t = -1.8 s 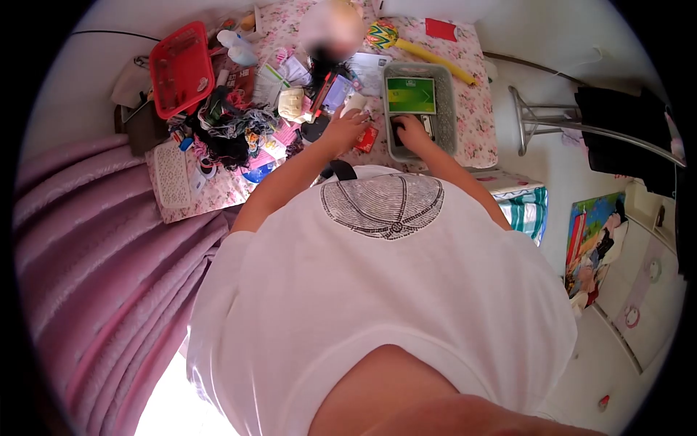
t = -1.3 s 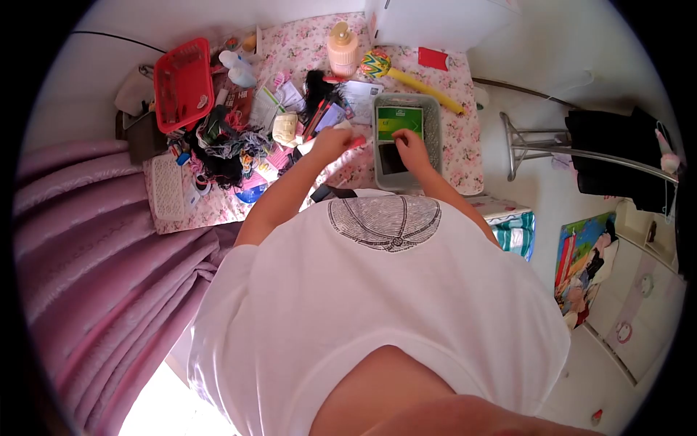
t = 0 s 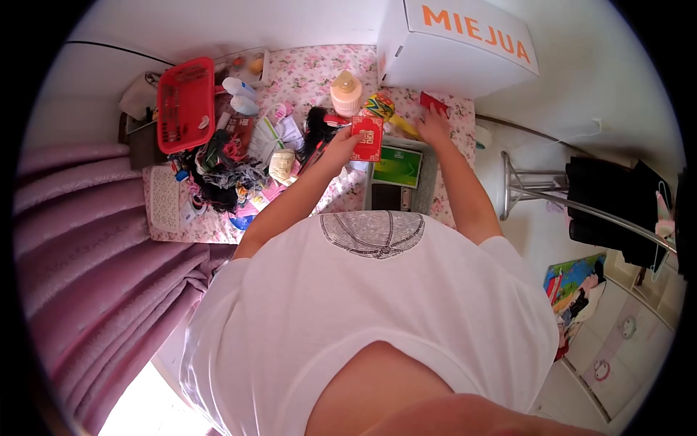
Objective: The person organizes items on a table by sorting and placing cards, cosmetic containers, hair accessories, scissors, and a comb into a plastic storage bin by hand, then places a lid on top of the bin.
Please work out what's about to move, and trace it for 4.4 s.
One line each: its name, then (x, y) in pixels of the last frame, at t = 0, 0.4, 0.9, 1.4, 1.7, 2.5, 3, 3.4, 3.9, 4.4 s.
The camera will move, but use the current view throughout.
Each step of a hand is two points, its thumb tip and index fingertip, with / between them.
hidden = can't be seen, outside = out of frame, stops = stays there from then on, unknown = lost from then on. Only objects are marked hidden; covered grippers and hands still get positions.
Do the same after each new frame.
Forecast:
red card pack with gold print: (367, 138) (359, 151) hidden hidden hidden hidden hidden hidden hidden hidden
plain red card pack: (435, 105) (401, 127) (371, 184) (404, 194) (386, 206) (384, 207) (381, 211) (382, 212) (386, 219) (386, 219)
white cosmetic tube: (320, 204) (320, 204) (320, 204) (320, 204) (320, 204) (320, 204) (320, 204) (320, 204) (331, 185) (388, 196)
left hand: (363, 133)/(367, 127) (351, 142)/(355, 134) (372, 178)/(374, 165) (374, 183)/(373, 176) (375, 193)/(374, 188) (371, 192)/(372, 187) (372, 192)/(372, 188) (367, 189)/(366, 185) (328, 186)/(323, 168) (393, 177)/(374, 160)
right hand: (416, 119)/(427, 109) (410, 141)/(406, 134) (395, 174)/(392, 166) (417, 187)/(422, 180) (404, 195)/(404, 191) (399, 203)/(399, 190) (392, 206)/(394, 192) (391, 204)/(390, 192) (406, 189)/(407, 181) (382, 195)/(388, 174)

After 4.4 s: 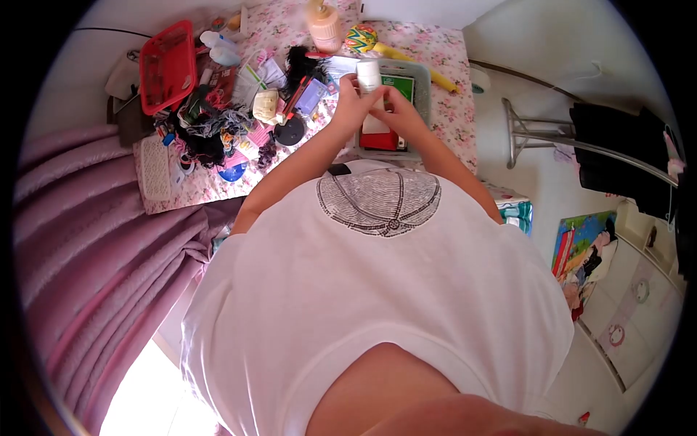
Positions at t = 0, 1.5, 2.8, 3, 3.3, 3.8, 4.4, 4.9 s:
white cosmetic tube: (371, 93) (375, 103) (366, 110) stops
black and red tube: (296, 96) (296, 96) (311, 82) (335, 72) (371, 109) (387, 112) (384, 111) (379, 110)
left hand: (380, 89)/(358, 78) (332, 107)/(332, 106) (313, 98)/(305, 93) (331, 96)/(322, 79) (363, 111)/(365, 101) (351, 99)/(355, 94) (352, 116)/(354, 113) (314, 129)/(313, 125)
right hand: (370, 110)/(375, 91) (381, 105)/(377, 102) (374, 114)/(376, 105) (377, 107)/(385, 88) (374, 118)/(371, 102) (383, 111)/(392, 103) (388, 112)/(395, 106) (359, 100)/(357, 94)

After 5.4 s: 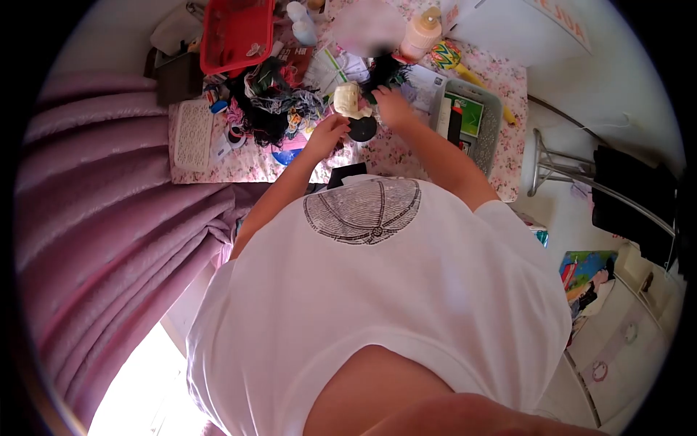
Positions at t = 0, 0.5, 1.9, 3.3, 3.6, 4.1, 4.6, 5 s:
green tube: (379, 92) (395, 99) hidden hidden hidden hidden hidden hidden
round black compact with white rim: (363, 128) (363, 128) (363, 128) (426, 102) (460, 108) stops
long pink packet: (296, 142) (296, 142) (296, 142) (296, 142) (296, 142) (296, 142) (296, 142) (321, 129)
left hand: (346, 127)/(348, 123) (359, 122)/(361, 120) (350, 111)/(353, 101) (399, 93)/(405, 95) (391, 95)/(398, 95) (366, 102)/(373, 102) (348, 118)/(352, 115) (302, 129)/(305, 124)
right hand: (383, 102)/(375, 91) (388, 106)/(397, 97) (431, 108)/(436, 94) (437, 107)/(437, 98) (467, 109)/(470, 106) (444, 113)/(458, 100) (423, 102)/(428, 90) (358, 118)/(357, 110)

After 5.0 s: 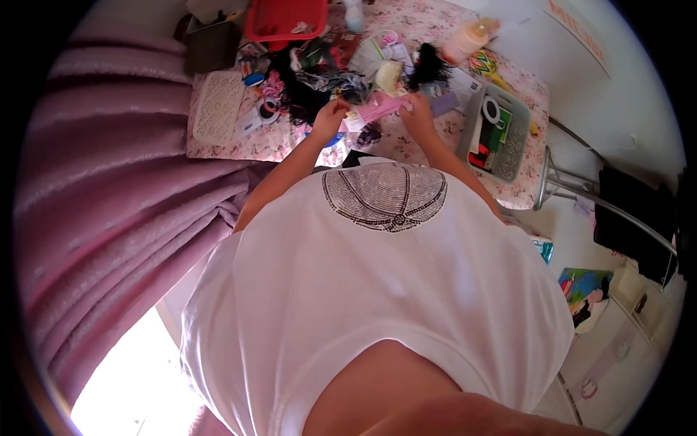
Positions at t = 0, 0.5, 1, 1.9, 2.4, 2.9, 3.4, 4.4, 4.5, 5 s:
round black compact with white rim: (268, 111) (271, 111) (267, 95) (413, 104) (455, 117) (504, 120) stops
long pink packet: (367, 112) (350, 117) (349, 119) (364, 117) (374, 116) stops
left hand: (345, 111)/(348, 107) (265, 114)/(274, 116) (273, 100)/(268, 101) (409, 100)/(408, 94) (460, 105)/(460, 101) (456, 106)/(457, 105) (436, 105)/(436, 103) (419, 79)/(419, 76) (417, 78)/(416, 76) (427, 79)/(418, 66)
right hand: (403, 108)/(404, 100) (388, 106)/(386, 98) (390, 111)/(389, 105) (434, 101)/(435, 95) (462, 126)/(459, 119) (508, 126)/(507, 123) (500, 121)/(506, 115) (429, 74)/(436, 62) (432, 72)/(437, 64) (434, 80)/(432, 75)

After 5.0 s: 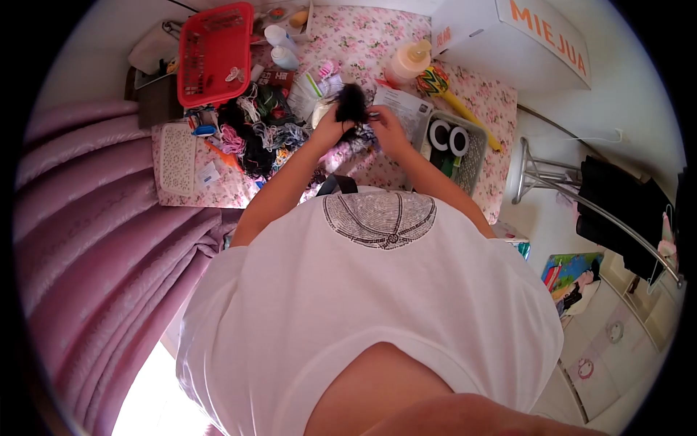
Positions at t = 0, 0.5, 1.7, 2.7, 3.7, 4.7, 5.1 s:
black feathery hair accessory: (351, 106) (343, 122) (341, 161) (335, 163) stops
translucent white printed packet: (332, 85) (332, 85) (332, 85) (338, 95) (364, 103) stops
heart-shaped pearl hair accessory: hidden hidden hidden hidden hidden (333, 103) (347, 105)
left hand: (359, 123)/(351, 105) (341, 123)/(356, 119) (329, 154)/(333, 141) (329, 125)/(320, 101) (331, 123)/(324, 109) (340, 109)/(338, 108) (332, 106)/(337, 104)
right hand: (368, 121)/(367, 114) (372, 120)/(363, 111) (382, 130)/(386, 115) (346, 108)/(350, 102) (390, 116)/(389, 111) (366, 115)/(376, 92) (369, 126)/(361, 127)

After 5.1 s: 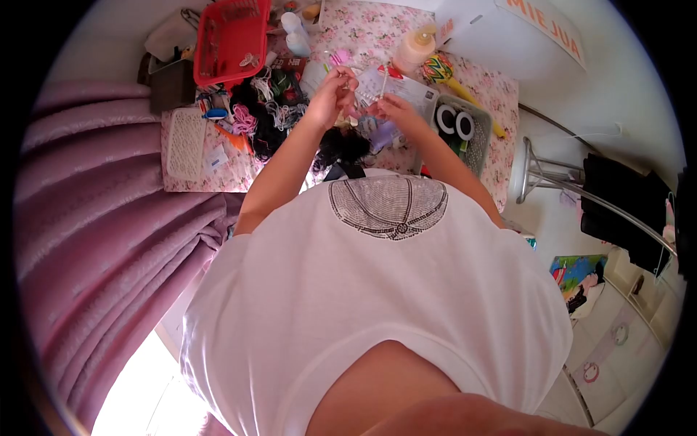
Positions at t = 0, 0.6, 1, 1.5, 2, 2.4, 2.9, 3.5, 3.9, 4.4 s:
heart-shaped pearl hair accessory: (359, 81) (459, 118) (454, 130) stops
tangled bundle of cords and hair ties: (268, 111) (268, 111) (268, 111) (268, 111) (272, 110) (280, 103) (300, 102) (354, 84) (347, 83) (348, 71)
left hand: (346, 77)/(351, 76) (396, 115)/(400, 107) (402, 124)/(407, 120) (374, 127)/(382, 124) (287, 119)/(267, 99) (275, 119)/(274, 97) (280, 112)/(279, 97) (309, 126)/(295, 94) (298, 92)/(298, 76) (307, 88)/(313, 77)
right hand: (379, 102)/(372, 104) (452, 133)/(446, 132) (437, 151)/(433, 151) (432, 133)/(434, 125) (343, 124)/(343, 118) (325, 121)/(327, 115) (302, 118)/(310, 75) (373, 74)/(385, 60) (367, 85)/(378, 66) (352, 73)/(361, 45)

